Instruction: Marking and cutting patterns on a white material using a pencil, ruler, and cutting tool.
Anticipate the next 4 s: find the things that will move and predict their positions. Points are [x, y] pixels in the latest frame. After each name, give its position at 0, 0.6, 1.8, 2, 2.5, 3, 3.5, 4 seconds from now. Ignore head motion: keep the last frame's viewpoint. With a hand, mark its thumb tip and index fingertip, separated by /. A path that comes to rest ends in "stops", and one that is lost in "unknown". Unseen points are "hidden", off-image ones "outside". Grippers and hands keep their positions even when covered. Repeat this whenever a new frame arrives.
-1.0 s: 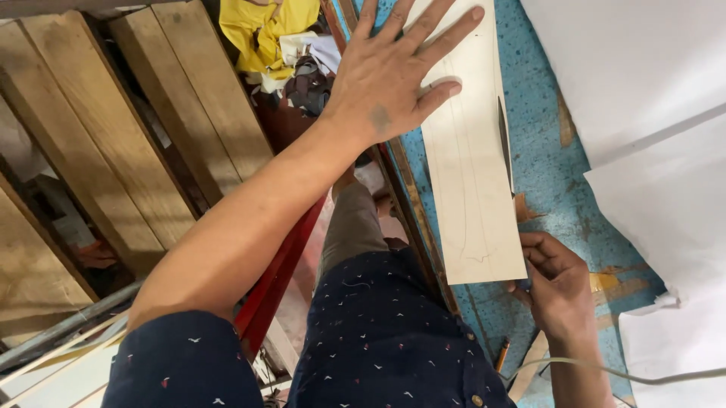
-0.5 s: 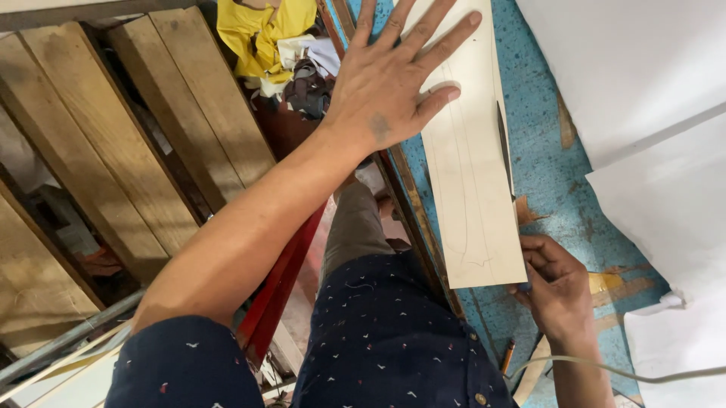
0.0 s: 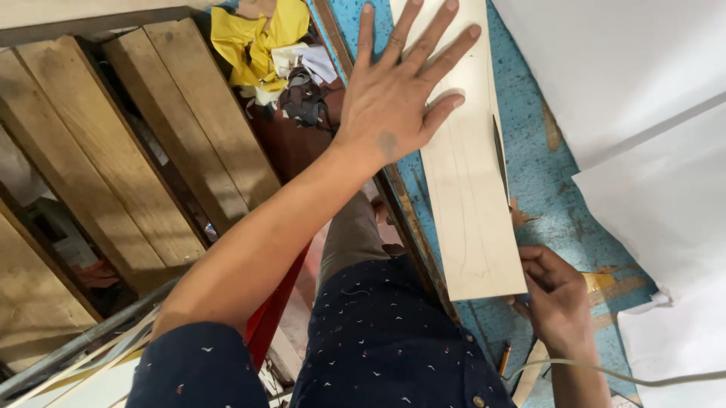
long cream pattern card with pencil lines: [459, 144] [460, 141] [460, 133] [460, 133] [456, 133] [453, 133] [456, 133] [448, 94]
large dark metal scissors: [509, 205] [509, 192] [503, 160] [503, 161] [500, 149] [499, 141] [500, 136] [524, 220]
left hand: [467, 94]/[476, 31] [467, 88]/[476, 29] [459, 81]/[469, 18] [459, 79]/[469, 18] [460, 78]/[470, 17] [457, 77]/[468, 15] [458, 76]/[470, 17] [453, 56]/outside
right hand: [510, 270]/[503, 260] [507, 249]/[503, 238] [494, 219]/[489, 209] [494, 219]/[489, 209] [488, 210]/[483, 201] [486, 201]/[483, 194] [485, 198]/[483, 192] [521, 266]/[517, 255]

